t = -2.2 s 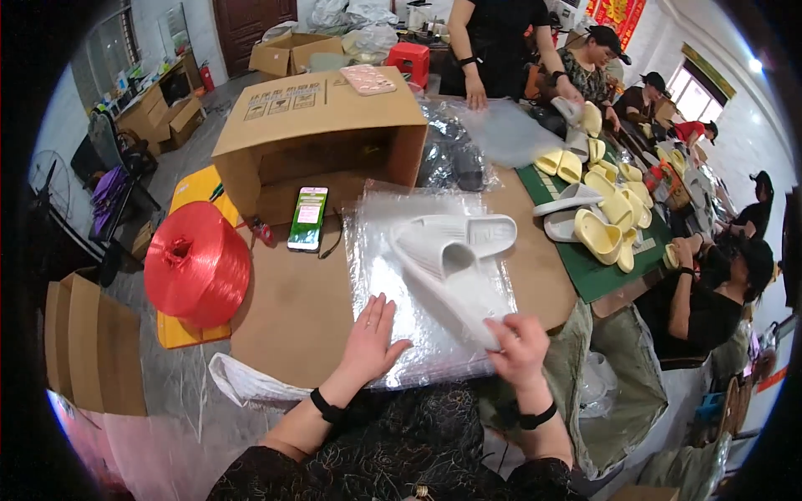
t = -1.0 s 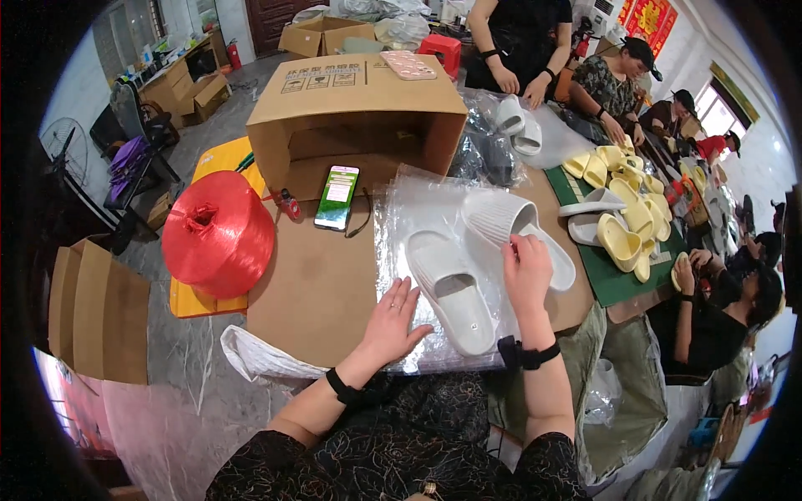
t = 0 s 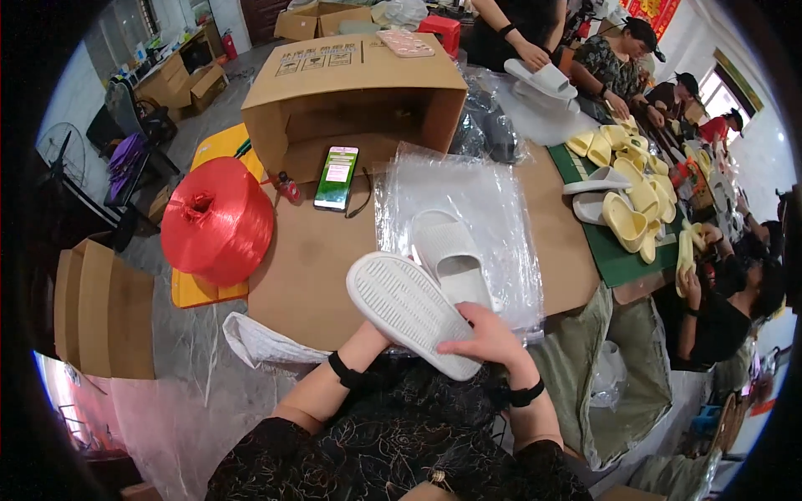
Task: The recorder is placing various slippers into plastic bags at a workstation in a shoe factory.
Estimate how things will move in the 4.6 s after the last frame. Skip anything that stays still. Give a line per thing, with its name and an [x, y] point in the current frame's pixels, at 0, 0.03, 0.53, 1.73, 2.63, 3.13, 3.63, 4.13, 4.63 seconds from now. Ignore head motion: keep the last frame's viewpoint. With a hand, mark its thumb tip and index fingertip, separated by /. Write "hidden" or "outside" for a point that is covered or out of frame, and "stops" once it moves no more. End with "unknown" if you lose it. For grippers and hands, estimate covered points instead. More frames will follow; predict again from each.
white slipper: [454, 264] [454, 264] [454, 264] [569, 260] [522, 332] [517, 299] [505, 267] [503, 257] [573, 292]
white slipper: [412, 314] [409, 316] [429, 259] [527, 274] [487, 379] [463, 322] [454, 261] [450, 259] [540, 295]
clear plastic bag: [457, 240] [457, 240] [457, 240] [457, 240] [463, 250] [476, 260] [479, 262] [472, 260] [562, 292]
left hand: [421, 311]/[420, 270] [421, 311]/[420, 270] [428, 309]/[417, 274] [427, 319]/[417, 273] [458, 286]/[465, 273] [484, 350]/[508, 325] [449, 342]/[461, 300] [430, 308]/[423, 265] [427, 310]/[414, 265]
right hand: [441, 345]/[450, 306] [438, 349]/[446, 311] [431, 311]/[436, 276] [542, 279]/[545, 290] [506, 381]/[512, 367] [484, 324]/[495, 319] [460, 374]/[455, 353] [462, 256]/[483, 257] [555, 302]/[561, 299]

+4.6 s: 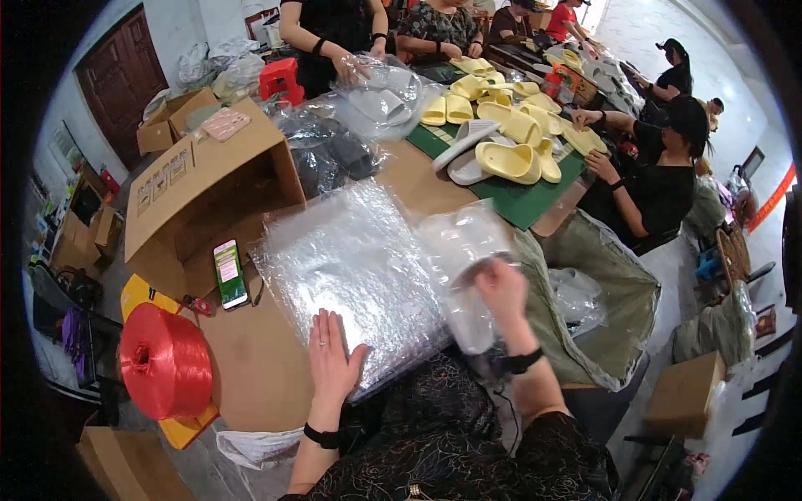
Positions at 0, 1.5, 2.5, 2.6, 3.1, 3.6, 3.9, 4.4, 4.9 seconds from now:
yellow slipper: [506, 162] [526, 95] [346, 265] [346, 265] [358, 254] [379, 251] [429, 253] [484, 329] [476, 346]
yellow slipper: hidden [541, 81] [395, 237] [395, 244] [398, 230] [417, 223] [458, 225] [503, 288] [501, 292]
left hand: [365, 346]/[331, 314] [372, 345]/[336, 316] [372, 343]/[338, 314] [371, 344]/[336, 316] [372, 342]/[338, 314] [373, 341]/[341, 312] [373, 353]/[344, 315] [391, 361]/[380, 331] [379, 325]/[380, 313]
right hand: [479, 275]/[484, 267] [527, 125]/[525, 126] [415, 276]/[421, 262] [406, 273]/[419, 245] [372, 251]/[388, 238] [391, 233]/[405, 228] [446, 238]/[459, 240] [500, 313]/[501, 298] [499, 329]/[501, 309]

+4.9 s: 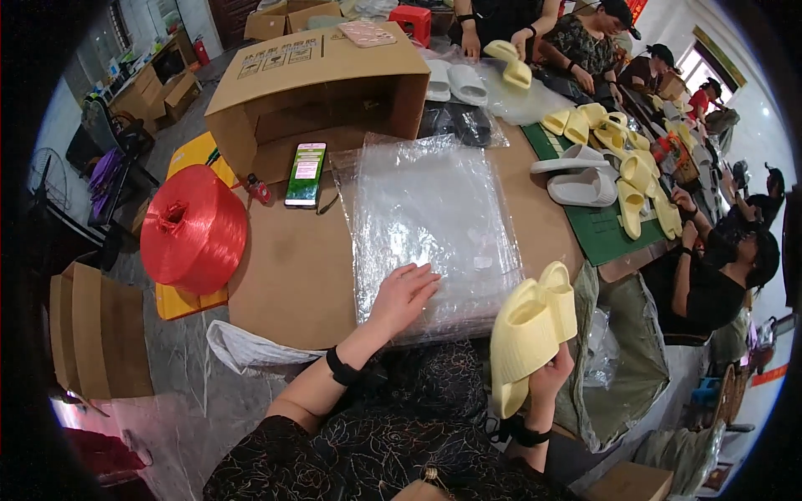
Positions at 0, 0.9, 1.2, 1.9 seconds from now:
yellow slipper: [518, 347] [455, 372] [459, 354] [423, 252]
yellow slipper: [558, 308] [493, 328] [501, 310] [476, 264]
clear plastic bag: [430, 235] [434, 234] [434, 243] [437, 256]
left hand: [433, 287]/[437, 277] [431, 275]/[434, 268] [458, 318]/[466, 304] [427, 319]/[430, 288]
right hand: [537, 341]/[547, 325] [479, 370]/[486, 359] [476, 339]/[492, 342] [457, 367]/[452, 347]

